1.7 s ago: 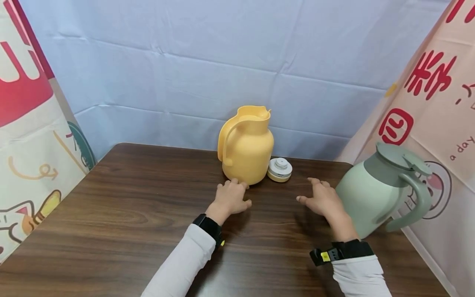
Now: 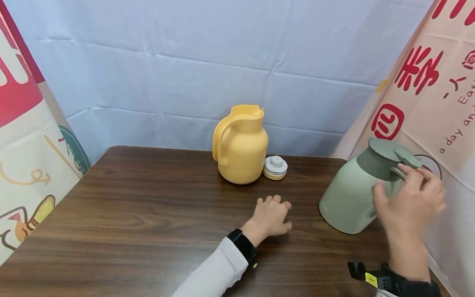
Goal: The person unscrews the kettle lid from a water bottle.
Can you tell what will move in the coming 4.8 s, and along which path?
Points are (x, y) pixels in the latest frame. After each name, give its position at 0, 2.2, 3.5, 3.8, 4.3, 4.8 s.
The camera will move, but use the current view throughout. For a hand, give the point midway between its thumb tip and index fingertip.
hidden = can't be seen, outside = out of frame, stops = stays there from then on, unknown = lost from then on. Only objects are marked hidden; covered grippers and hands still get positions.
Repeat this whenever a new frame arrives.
green thermos kettle: (358, 191) hidden (300, 187) (285, 188) (266, 189) (252, 190)
green kettle lid with white stopper: (390, 151) hidden (320, 146) (302, 146) (281, 146) (263, 146)
left hand: (296, 215) (289, 212) (248, 201) (240, 201) (227, 201) (214, 202)

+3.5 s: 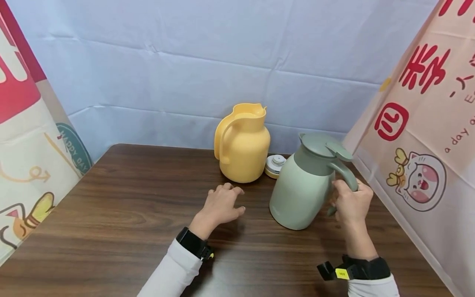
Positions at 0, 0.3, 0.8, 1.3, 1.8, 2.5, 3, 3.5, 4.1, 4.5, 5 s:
green thermos kettle: (303, 186) (288, 187) (268, 189) (254, 189) (242, 192) stops
green kettle lid with white stopper: (323, 145) (305, 145) (283, 145) (266, 145) (252, 146) (252, 146) (251, 146) (251, 146) (251, 146) (255, 147) (255, 147)
left hand: (250, 201) (241, 201) (229, 200) (216, 201) (210, 202) (213, 200) (218, 192) (224, 181) (245, 158) (262, 151) (276, 148)
right hand: (344, 187) (328, 185) (310, 185) (291, 183) (283, 184) stops

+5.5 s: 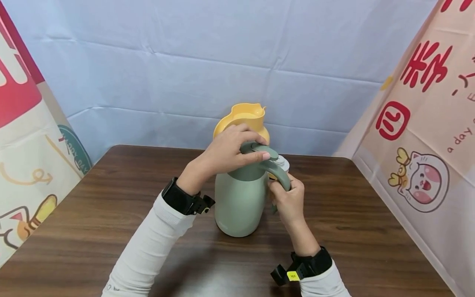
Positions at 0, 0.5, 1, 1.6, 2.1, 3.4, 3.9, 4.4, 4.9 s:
left hand: (272, 152) (273, 148) (271, 146) (268, 140) (260, 132) (246, 129) (240, 130) (233, 136) (231, 153)

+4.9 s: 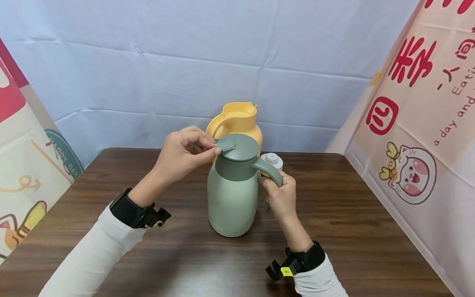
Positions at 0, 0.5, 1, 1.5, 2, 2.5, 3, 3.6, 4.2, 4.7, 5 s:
left hand: (222, 152) (223, 156) (226, 159) (250, 163) (248, 162) (252, 151) (253, 153) (252, 150) stops

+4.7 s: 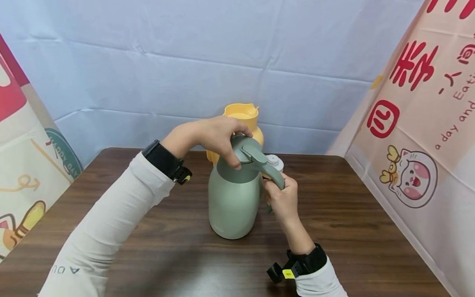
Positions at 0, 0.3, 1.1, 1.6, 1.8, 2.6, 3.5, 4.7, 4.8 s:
green kettle lid with white stopper: (245, 150) (246, 149) (247, 147) (245, 149) (245, 149) (249, 141) (212, 138) (189, 178) (189, 179)
left hand: (252, 153) (253, 151) (254, 152) (253, 151) (252, 152) (255, 147) (221, 139) (196, 179) (196, 180)

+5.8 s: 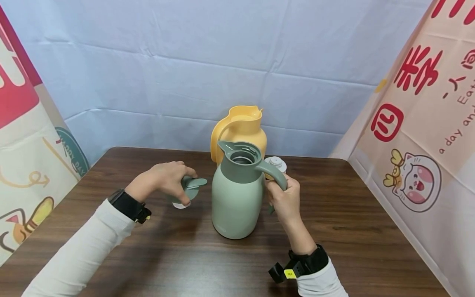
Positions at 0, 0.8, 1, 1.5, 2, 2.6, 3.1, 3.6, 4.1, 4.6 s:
green thermos kettle: (237, 195) (237, 196) (237, 195) (238, 196) (237, 196) (237, 196) (238, 196) (238, 196) (237, 196) (225, 190)
green kettle lid with white stopper: (188, 191) (186, 196) (189, 196) (186, 190) (186, 187) (190, 201) (190, 208) (188, 212) (187, 214) (178, 213)
left hand: (198, 191) (188, 195) (189, 196) (187, 193) (185, 194) (191, 205) (191, 212) (191, 214) (189, 217) (181, 216)
right hand: (276, 187) (276, 187) (276, 187) (276, 187) (276, 187) (276, 187) (276, 187) (276, 187) (276, 187) (261, 181)

